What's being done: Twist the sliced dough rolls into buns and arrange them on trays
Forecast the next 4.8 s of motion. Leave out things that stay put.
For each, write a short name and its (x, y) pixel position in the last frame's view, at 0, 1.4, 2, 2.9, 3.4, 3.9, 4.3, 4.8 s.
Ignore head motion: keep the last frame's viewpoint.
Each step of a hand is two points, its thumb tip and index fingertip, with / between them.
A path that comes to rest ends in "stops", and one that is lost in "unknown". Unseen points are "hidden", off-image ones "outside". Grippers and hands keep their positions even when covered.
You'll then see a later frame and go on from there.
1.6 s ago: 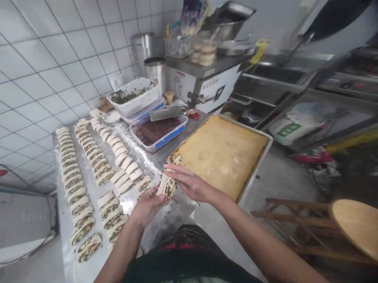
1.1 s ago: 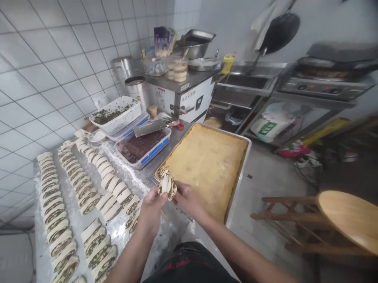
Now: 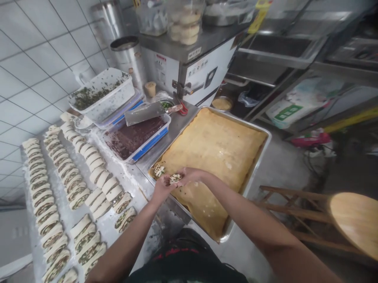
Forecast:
scallion dough roll: (125, 219) (125, 216) (119, 233) (146, 218) (172, 222) (191, 194) (190, 195) (184, 195)
left hand: (178, 184)/(172, 178) (117, 224)/(113, 227) (103, 271)/(112, 248) (138, 235)/(143, 234) (166, 237)/(161, 209) (195, 199)/(191, 193) (163, 200)/(162, 195) (117, 215)/(116, 213)
right hand: (180, 187)/(176, 182) (128, 211)/(131, 212) (120, 237)/(101, 230) (148, 260)/(145, 257) (173, 230)/(173, 235) (193, 189)/(192, 193) (192, 189)/(192, 192) (181, 199)/(183, 189)

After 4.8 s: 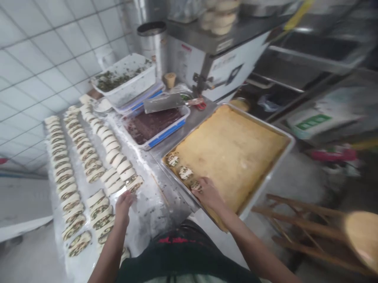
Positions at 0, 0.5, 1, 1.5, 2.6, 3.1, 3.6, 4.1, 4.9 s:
scallion dough roll: (135, 185) (131, 183) (134, 192) (158, 197) (170, 179) (186, 199) (215, 202) (207, 200) (206, 199)
left hand: (132, 194)/(130, 192) (130, 185)/(126, 188) (127, 206)/(129, 191) (145, 222)/(151, 206) (174, 202)/(171, 189) (182, 219)/(194, 217) (196, 203)/(201, 198) (183, 191)/(188, 183) (181, 171)/(191, 169)
right hand: (194, 188)/(196, 179) (135, 180)/(136, 181) (134, 191)/(128, 186) (171, 197)/(157, 186) (170, 203)/(169, 210) (198, 209)/(190, 209) (227, 213)/(219, 203) (212, 205)/(209, 191) (195, 187)/(193, 179)

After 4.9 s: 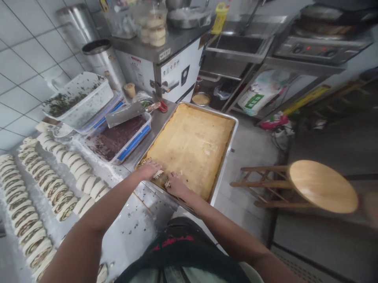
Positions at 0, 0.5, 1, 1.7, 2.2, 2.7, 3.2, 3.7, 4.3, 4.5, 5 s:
scallion dough roll: outside outside outside outside outside (105, 237) (139, 214) (138, 214) (137, 198) (137, 191) (148, 202)
left hand: (153, 175)/(163, 171) (157, 179)/(164, 171) (152, 186)/(152, 171) outside outside (87, 269)/(99, 250) (126, 239)/(136, 231) (121, 236)/(129, 222) (122, 229)/(130, 216) (127, 212)/(129, 202) (144, 225)/(149, 216)
right hand: (169, 186)/(166, 179) (184, 198)/(182, 189) (169, 189)/(166, 176) (99, 251)/(104, 253) outside (101, 239)/(70, 252) (146, 211)/(124, 214) (143, 219)/(143, 211) (136, 193)/(131, 191) (138, 198)/(141, 208) (151, 209)/(146, 213)

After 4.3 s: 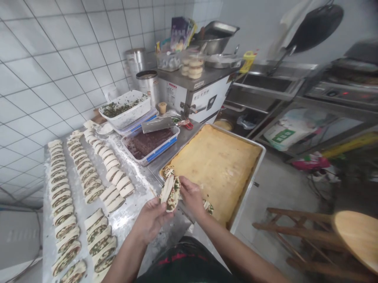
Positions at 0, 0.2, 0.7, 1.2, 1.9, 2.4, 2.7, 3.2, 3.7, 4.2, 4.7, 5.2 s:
scallion dough roll: (208, 207) (208, 207) (208, 207) (208, 208) (207, 210) hidden hidden hidden (201, 200) (199, 201) (200, 202) hidden
scallion dough roll: (171, 191) (169, 187) (176, 200) (206, 210) (218, 222) (211, 219) (211, 219) (210, 217) (217, 220) (218, 220) (217, 221) hidden
left hand: (167, 204)/(170, 199) (168, 195)/(168, 189) (175, 216)/(181, 208) (208, 210)/(207, 202) (217, 219)/(214, 207) (209, 213)/(215, 207) (207, 207)/(212, 207) (208, 205)/(213, 205) (217, 219)/(217, 217) (221, 226)/(215, 224) (218, 221)/(214, 221) (194, 198)/(201, 191)
right hand: (177, 182)/(171, 181) (174, 190)/(175, 199) (186, 200)/(180, 204) (222, 222)/(212, 213) (230, 224)/(222, 217) (219, 224)/(217, 207) (221, 226)/(219, 212) (220, 221)/(218, 210) (225, 221)/(222, 217) (232, 220)/(228, 219) (228, 215)/(226, 217) (204, 206)/(201, 195)

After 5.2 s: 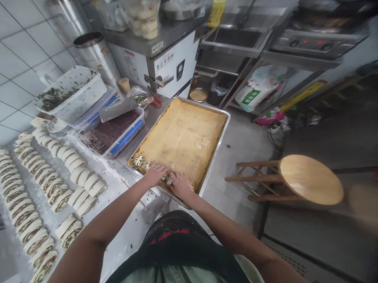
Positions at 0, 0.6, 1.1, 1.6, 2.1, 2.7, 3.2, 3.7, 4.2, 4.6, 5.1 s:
scallion dough roll: (79, 251) (79, 251) (79, 251) (79, 251) (73, 244) (97, 207) (110, 178) (139, 165) (148, 147) stops
left hand: (162, 180)/(168, 171) (146, 166)/(150, 157) (98, 218)/(94, 209) (70, 275)/(72, 278) (53, 264)/(63, 252) (78, 233)/(92, 232) (104, 185)/(112, 184) (137, 184)/(138, 171) (121, 184)/(121, 176) (106, 201)/(107, 195) (142, 148)/(142, 145)
right hand: (171, 185)/(169, 175) (159, 176)/(156, 165) (137, 173)/(136, 161) (83, 254)/(89, 251) (82, 244)/(64, 238) (97, 190)/(82, 191) (100, 192)/(104, 200) (138, 165)/(138, 166) (149, 145)/(149, 146) (147, 144)/(145, 142) (149, 143)/(146, 144)

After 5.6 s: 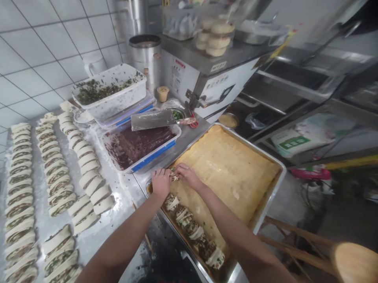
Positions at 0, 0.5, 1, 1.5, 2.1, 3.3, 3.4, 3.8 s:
scallion dough roll: (61, 262) (61, 262) (61, 262) (61, 262) (64, 269) (146, 214) (153, 213) (180, 201)
left hand: (171, 176)/(171, 173) (171, 175)/(172, 175) (170, 177)/(171, 177) (53, 282)/(55, 269) outside (140, 249)/(147, 239) (148, 251)/(156, 242) (176, 249)/(183, 228)
right hand: (179, 174)/(175, 176) (178, 172)/(176, 172) (179, 171)/(178, 172) (101, 242)/(104, 236) (62, 279)/(64, 275) (151, 277)/(149, 267) (168, 260)/(161, 254) (189, 206)/(184, 199)

